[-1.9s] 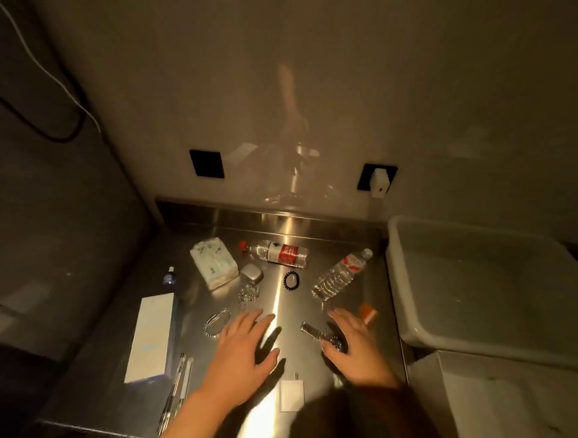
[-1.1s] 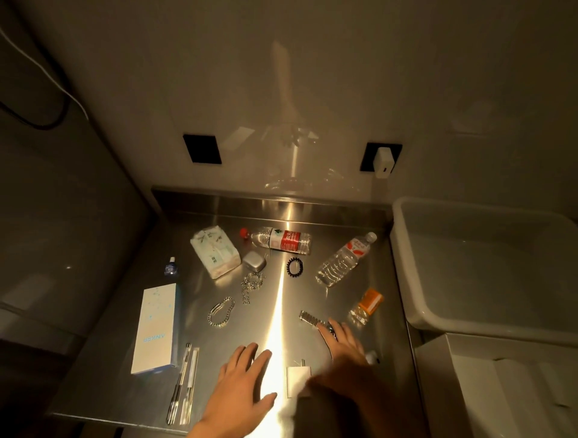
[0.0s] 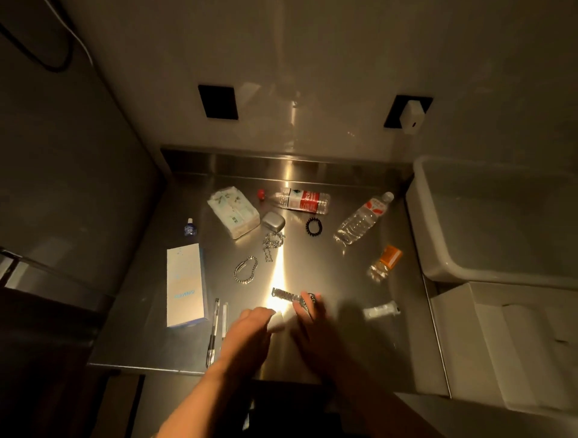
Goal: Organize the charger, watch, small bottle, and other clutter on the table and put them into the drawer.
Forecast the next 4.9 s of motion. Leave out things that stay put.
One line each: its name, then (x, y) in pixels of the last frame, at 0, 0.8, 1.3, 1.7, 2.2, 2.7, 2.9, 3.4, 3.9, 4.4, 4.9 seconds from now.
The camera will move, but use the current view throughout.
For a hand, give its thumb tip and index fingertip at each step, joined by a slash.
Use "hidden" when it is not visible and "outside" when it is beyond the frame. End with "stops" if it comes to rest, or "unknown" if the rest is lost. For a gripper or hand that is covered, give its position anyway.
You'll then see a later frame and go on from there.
silver metal wristwatch: (294, 298) (274, 295) stops
large white charger: (314, 333) (291, 341) stops
small white tube: (381, 311) (381, 311) (376, 311) (373, 310) (360, 311) (311, 318) (305, 310) hidden hidden hidden hidden
small orange and clear bottle: (385, 263) (385, 263) (385, 261) (381, 263) (371, 276) (321, 289) (312, 292) stops
silver beaded bracelet: (246, 269) (246, 269) (246, 269) (246, 269) (246, 269) (246, 269) (246, 269) (248, 268) (251, 263) (253, 284) (255, 306)
silver chain: (272, 243) (272, 243) (272, 243) (272, 243) (272, 243) (272, 243) (272, 243) (272, 243) (268, 256) (264, 269) (266, 299)
left hand: (274, 328)/(279, 322) (277, 318)/(281, 310) (353, 297)/(354, 275) (385, 315)/(379, 296) (357, 319)/(352, 307) (309, 323)/(307, 312) (304, 317)/(298, 303) (253, 282)/(247, 264) (252, 271)/(251, 259) (253, 298)/(250, 282) (250, 318)/(248, 324)
right hand: (291, 329)/(295, 305) (340, 307)/(344, 286) (380, 296)/(393, 260) (401, 278)/(386, 257) (382, 295)/(374, 271) (327, 303)/(315, 289) (302, 312)/(304, 291) (289, 265)/(277, 248) (269, 256)/(262, 240) (266, 296)/(260, 269) (285, 309)/(264, 295)

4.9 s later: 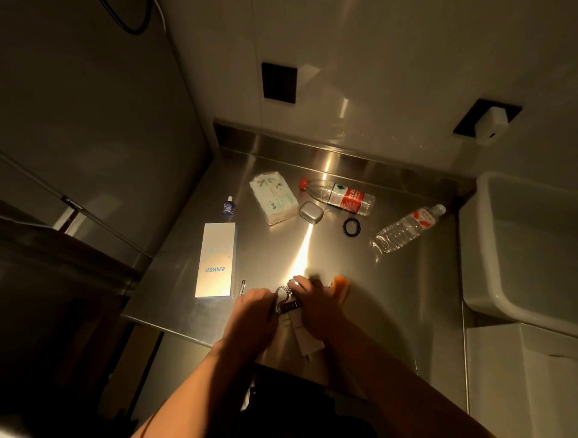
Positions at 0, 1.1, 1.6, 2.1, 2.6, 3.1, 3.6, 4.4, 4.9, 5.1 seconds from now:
silver earbud case: (311, 212) (311, 211) (310, 215) (315, 254) (315, 280) (321, 289) stops
black coiled hair tie: (351, 227) (352, 226) (356, 235) (364, 264) (366, 295) (361, 301) (363, 312) stops
water bottle with red cap: (340, 196) (340, 196) (340, 196) (340, 196) (340, 196) (340, 196) (340, 196) (344, 199) (354, 232) (353, 246)
water bottle with white cap: (407, 229) (407, 229) (407, 229) (407, 229) (407, 229) (407, 229) (408, 229) (403, 247) (381, 288) (376, 297)
left hand: (274, 307)/(271, 312) (314, 229)/(317, 218) (319, 234)/(324, 217) (319, 287)/(328, 256) (319, 313)/(330, 287) (327, 300)/(331, 279) (337, 229)/(341, 204) (343, 208)/(355, 192) (354, 241)/(367, 226) (350, 257)/(366, 241)
right hand: (310, 306)/(291, 287) (340, 242)/(341, 225) (349, 258)/(349, 239) (357, 288)/(359, 265) (348, 314)/(360, 295) (368, 310)/(365, 287) (395, 240)/(397, 224) (391, 250)/(391, 231) (368, 282)/(378, 259) (363, 296)/(370, 271)

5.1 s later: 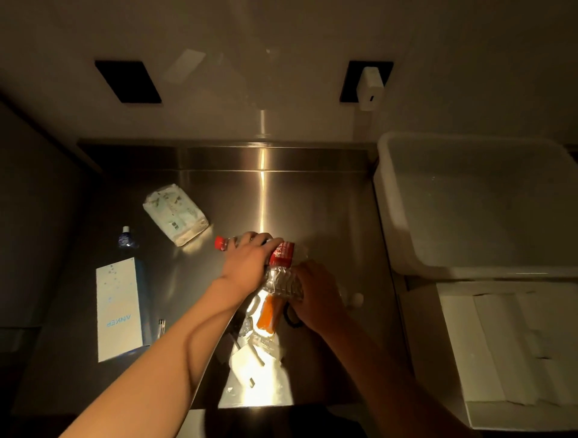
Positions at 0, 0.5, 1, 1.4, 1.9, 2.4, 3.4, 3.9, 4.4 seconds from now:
water bottle with red cap: (266, 250) (262, 265) (255, 265) stops
soft tissue pack: (176, 215) (176, 215) (176, 215) (176, 215) (174, 211) (200, 218) (184, 258) (184, 267) (181, 269)
small blue dropper bottle: (126, 239) (126, 239) (126, 239) (126, 239) (142, 233) (160, 260) (197, 317) stops
white and blue Anker box: (120, 309) (120, 309) (120, 309) (120, 309) (120, 309) (120, 309) (113, 305) (131, 302) (132, 306)
left hand: (269, 260)/(282, 238) (257, 288)/(268, 248) (161, 279)/(156, 248) (127, 259)/(123, 239) (147, 244)/(144, 233) (190, 270)/(195, 261) (145, 327)/(144, 321) (146, 344)/(130, 318) (150, 350)/(139, 322)
right hand: (291, 298)/(294, 268) (288, 306)/(287, 282) (215, 276)/(211, 256) (165, 262)/(159, 236) (174, 243)/(166, 216) (206, 249)/(200, 223) (197, 299)/(193, 286) (189, 306)/(179, 281) (197, 314)/(187, 298)

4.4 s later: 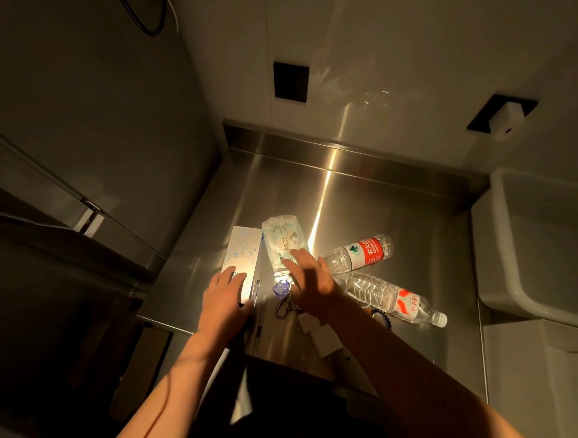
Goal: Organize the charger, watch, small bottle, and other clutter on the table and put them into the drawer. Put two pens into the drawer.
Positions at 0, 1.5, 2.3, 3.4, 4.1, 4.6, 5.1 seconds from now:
pair of black and white pens: (256, 312) (255, 310) (257, 310) (278, 296) (369, 289) (419, 316) (539, 345)
left hand: (252, 301)/(246, 275) (263, 334)/(248, 318) (258, 334)/(252, 319) (282, 316)/(278, 303) (360, 325)/(375, 313) (389, 307)/(392, 276) (504, 325)/(509, 316)
right hand: (298, 282)/(294, 266) (281, 292)/(276, 286) (282, 303)/(271, 292) (274, 301)/(278, 299) (364, 306)/(365, 308) (411, 326)/(412, 323) (517, 342)/(509, 332)

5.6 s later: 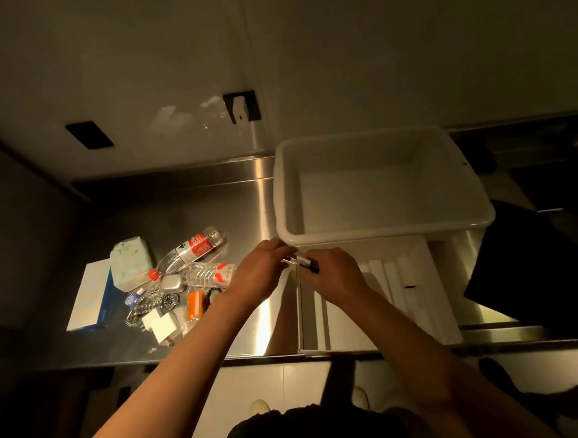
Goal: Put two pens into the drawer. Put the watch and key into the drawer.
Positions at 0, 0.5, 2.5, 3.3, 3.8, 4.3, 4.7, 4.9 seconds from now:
pair of black and white pens: (301, 262) (364, 272) (400, 292) (397, 326) stops
left hand: (286, 264)/(297, 249) (346, 269)/(357, 261) (391, 291)/(397, 280) (388, 288)/(397, 285) (323, 269)/(338, 260) (192, 278)/(197, 265) (129, 306)/(130, 291) (124, 313)/(126, 295)
right hand: (301, 266)/(302, 267) (363, 280)/(363, 276) (398, 308)/(397, 308) (395, 300)/(392, 299) (342, 274)/(336, 259) (218, 267)/(217, 254) (168, 293)/(160, 282) (157, 301)/(150, 289)

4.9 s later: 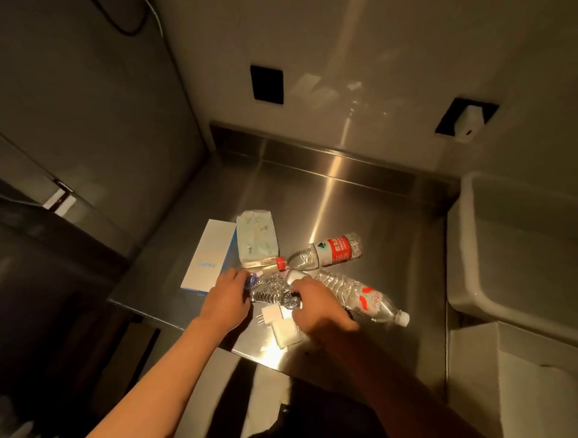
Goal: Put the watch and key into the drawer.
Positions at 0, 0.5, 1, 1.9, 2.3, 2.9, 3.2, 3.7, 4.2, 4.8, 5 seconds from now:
silver metal wristwatch: (277, 297) (270, 298) (271, 302) (286, 289) (337, 285) (500, 322) (522, 351) (518, 359) (497, 361) (497, 359) (502, 364)
silver beaded bracelet: (254, 295) (255, 291) (256, 296) (259, 283) (305, 275) (473, 305) (510, 329) (529, 345) (520, 348) (532, 354) (537, 357)
left hand: (248, 297)/(252, 277) (253, 300)/(255, 274) (251, 299)/(250, 276) (255, 288)/(253, 281) (302, 280)/(300, 272) (466, 312)/(467, 302) (503, 333)/(504, 325) (524, 348)/(524, 338) (518, 352)/(518, 343) (525, 357)/(529, 347) (531, 359)/(533, 349)
right hand: (298, 305)/(288, 285) (291, 307)/(281, 292) (296, 302)/(292, 305) (296, 293)/(293, 282) (342, 291)/(337, 277) (504, 332)/(492, 314) (542, 361)/(532, 336) (546, 372)/(528, 359) (505, 369)/(495, 342) (517, 382)/(517, 363) (537, 388)/(527, 374)

